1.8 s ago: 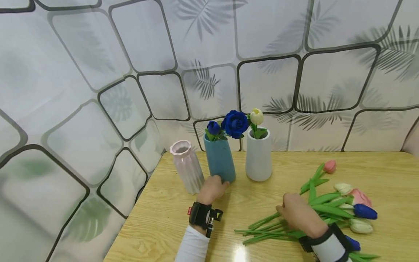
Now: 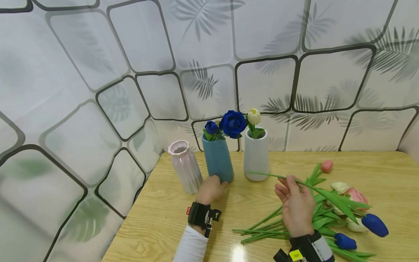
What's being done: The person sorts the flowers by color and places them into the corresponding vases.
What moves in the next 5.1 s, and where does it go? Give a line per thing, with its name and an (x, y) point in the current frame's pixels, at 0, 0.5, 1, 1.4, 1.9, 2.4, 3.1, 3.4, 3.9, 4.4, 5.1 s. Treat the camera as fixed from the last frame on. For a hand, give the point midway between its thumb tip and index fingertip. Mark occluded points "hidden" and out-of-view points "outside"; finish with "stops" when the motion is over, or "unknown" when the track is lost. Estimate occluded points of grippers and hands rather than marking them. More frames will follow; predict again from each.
blue tulip: (331, 197) (330, 216) (299, 228) (288, 204) (267, 180) (245, 157) (222, 132) stops
left hand: (224, 186) (223, 185) (212, 164) (213, 160) (213, 160) (213, 160) (213, 160) (213, 160) (213, 164) (213, 165) unknown
right hand: (289, 174) (272, 178) (254, 180) (241, 153) (225, 143) unknown

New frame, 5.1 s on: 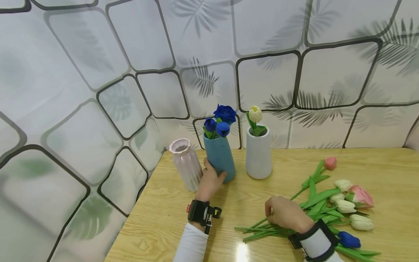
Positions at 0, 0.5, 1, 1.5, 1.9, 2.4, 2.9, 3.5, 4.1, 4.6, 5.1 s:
pink tulip: (312, 179) (308, 178) (306, 172) (307, 173) (305, 174) (304, 175) (300, 175) (293, 176) (293, 168) (308, 198) (242, 209)
right hand: (268, 219) (259, 201) (267, 178) (283, 181) (276, 180) (280, 182) (277, 182) (280, 181) (269, 177) (249, 184) (201, 166)

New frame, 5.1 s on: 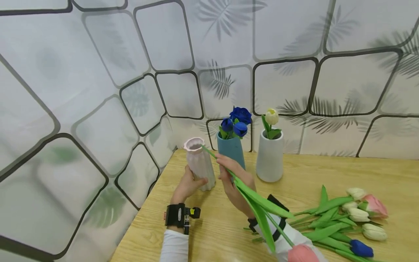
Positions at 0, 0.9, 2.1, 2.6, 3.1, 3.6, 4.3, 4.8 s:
pink tulip: (259, 206) (213, 136) (196, 145) stops
white tulip: (336, 213) (336, 213) (336, 213) (336, 213) (333, 212) (319, 198) (311, 190) (313, 191)
right hand: (219, 164) (203, 153) (261, 200) (287, 211) (285, 214) (285, 187) (296, 181) (300, 184)

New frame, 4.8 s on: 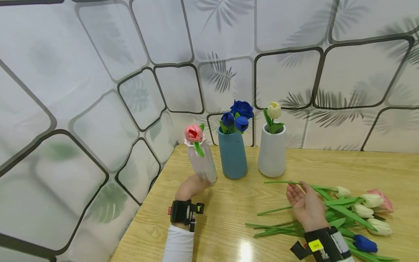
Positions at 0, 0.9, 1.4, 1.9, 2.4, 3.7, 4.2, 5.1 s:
white tulip: (316, 187) (309, 181) (321, 172) (367, 176) (344, 207) (309, 154) (283, 131) (282, 131)
left hand: (209, 181) (245, 187) (260, 163) (267, 158) (265, 157) (264, 158) stops
right hand: (303, 180) (298, 175) (305, 168) (322, 164) (311, 169) (283, 131) (286, 133) (290, 186)

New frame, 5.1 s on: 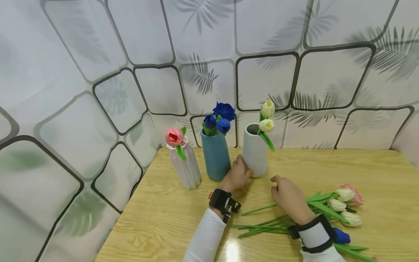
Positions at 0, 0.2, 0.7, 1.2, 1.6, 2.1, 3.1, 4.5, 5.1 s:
white tulip: (316, 199) (319, 204) (326, 206) (328, 207) (328, 192) (326, 189) (313, 189) (316, 182) (343, 186)
left hand: (246, 161) (246, 162) (244, 166) (234, 175) (234, 178) (232, 178) (232, 180) (243, 172) (250, 161)
right hand: (272, 185) (272, 197) (274, 205) (279, 207) (279, 185) (281, 170) (290, 178) (281, 175) (284, 172)

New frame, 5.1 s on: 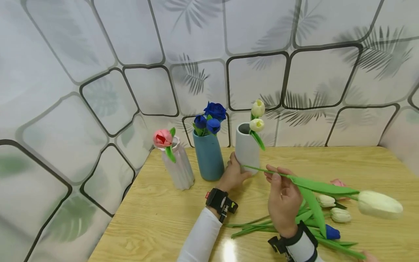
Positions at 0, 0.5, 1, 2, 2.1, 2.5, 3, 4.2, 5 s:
white tulip: (321, 188) (301, 204) (304, 191) (289, 158) (282, 153) (269, 139) (256, 112) (260, 115) (259, 117)
right hand: (275, 171) (271, 163) (272, 151) (259, 136) (257, 137) (254, 129) (252, 125) (256, 133) (262, 160)

